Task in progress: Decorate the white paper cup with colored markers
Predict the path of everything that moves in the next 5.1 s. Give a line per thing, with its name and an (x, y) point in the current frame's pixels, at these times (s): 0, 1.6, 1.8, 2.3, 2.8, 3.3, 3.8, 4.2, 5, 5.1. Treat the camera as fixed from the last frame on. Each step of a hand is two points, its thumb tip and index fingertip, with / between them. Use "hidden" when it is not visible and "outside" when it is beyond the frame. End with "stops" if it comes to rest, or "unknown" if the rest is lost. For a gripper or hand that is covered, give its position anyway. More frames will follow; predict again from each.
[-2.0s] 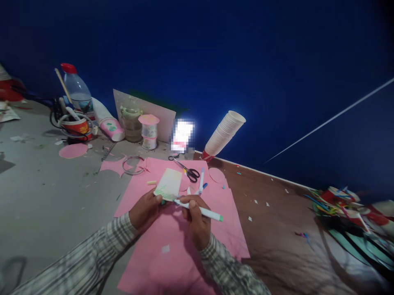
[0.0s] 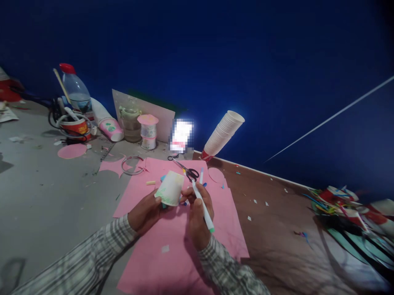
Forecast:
white marker with green end: (203, 206) hidden (198, 215) (195, 212) stops

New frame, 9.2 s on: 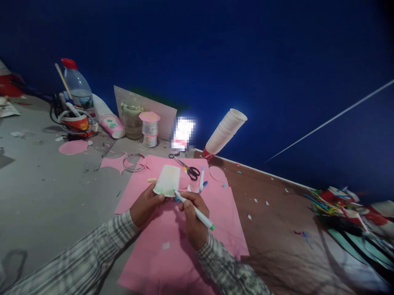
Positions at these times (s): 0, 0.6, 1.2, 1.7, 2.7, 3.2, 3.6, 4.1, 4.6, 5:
white paper cup with green drawing: (167, 181) (168, 181) (168, 181) (167, 181) (168, 181) (173, 186) (180, 194) (180, 195) (175, 189) (172, 184)
white marker with green end: (195, 211) (195, 210) (193, 214) (196, 209) (197, 208) (204, 193) (200, 193) (198, 195) (205, 206) (194, 210)
left hand: (165, 196)/(167, 184) (165, 196)/(168, 185) (165, 195)/(168, 183) (165, 196)/(168, 185) (166, 196)/(168, 184) (164, 198)/(173, 188) (168, 205)/(178, 195) (173, 211)/(176, 195) unknown
right hand: (187, 201)/(181, 196) (188, 201)/(182, 195) (184, 205)/(177, 201) (188, 200)/(182, 195) (191, 200)/(184, 195) (197, 188)/(199, 176) (191, 190)/(194, 177) (186, 192)/(196, 178) (207, 198)/(192, 189) (186, 202)/(178, 200)

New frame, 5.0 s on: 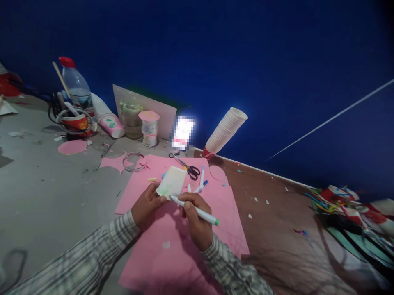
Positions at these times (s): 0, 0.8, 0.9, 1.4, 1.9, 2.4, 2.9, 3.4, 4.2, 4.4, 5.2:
left hand: (167, 198)/(167, 184) (166, 200)/(166, 184) (166, 199)/(166, 183) (166, 198)/(166, 183) (166, 197)/(166, 183) (166, 197)/(165, 182) (165, 196)/(167, 183) (165, 195)/(167, 183) (164, 194)/(167, 183) (165, 194)/(167, 183) (162, 192)/(169, 183)
right hand: (186, 202)/(179, 200) (181, 204)/(174, 202) (183, 203)/(176, 200) (184, 203)/(177, 201) (186, 202)/(178, 201) (186, 203)/(178, 202) (190, 200)/(182, 198) (192, 199)/(183, 198) (191, 199)/(183, 199) (193, 198)/(185, 198) (195, 198)/(186, 198)

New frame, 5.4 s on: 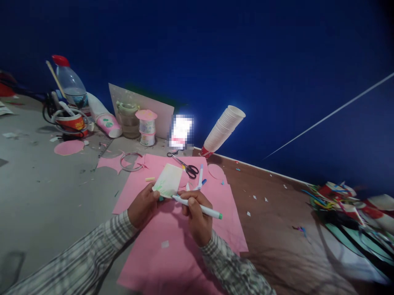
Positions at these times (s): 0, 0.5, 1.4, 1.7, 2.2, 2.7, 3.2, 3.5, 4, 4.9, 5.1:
white marker with green end: (198, 206) (206, 201) (200, 204) (200, 204) (200, 203) (199, 204) (200, 205) (201, 203) (201, 203) (198, 206) (196, 210)
right hand: (190, 198)/(181, 198) (205, 193)/(196, 183) (195, 195)/(189, 189) (194, 194)/(188, 191) (193, 194)/(187, 191) (192, 195)/(186, 192) (193, 195)/(187, 192) (195, 193)/(188, 191) (195, 193)/(188, 191) (190, 197)/(184, 196) (186, 201)/(180, 201)

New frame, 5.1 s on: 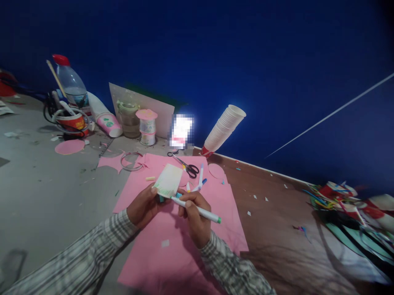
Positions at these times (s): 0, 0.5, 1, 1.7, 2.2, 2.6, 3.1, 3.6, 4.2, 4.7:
right hand: (187, 201)/(180, 200) (193, 195)/(186, 195) (189, 197)/(183, 194) (189, 199)/(183, 195) (187, 201)/(180, 200) (192, 195)/(186, 193) (188, 200)/(181, 199) (193, 195)/(186, 193) (188, 200)/(182, 199) (191, 196)/(184, 195)

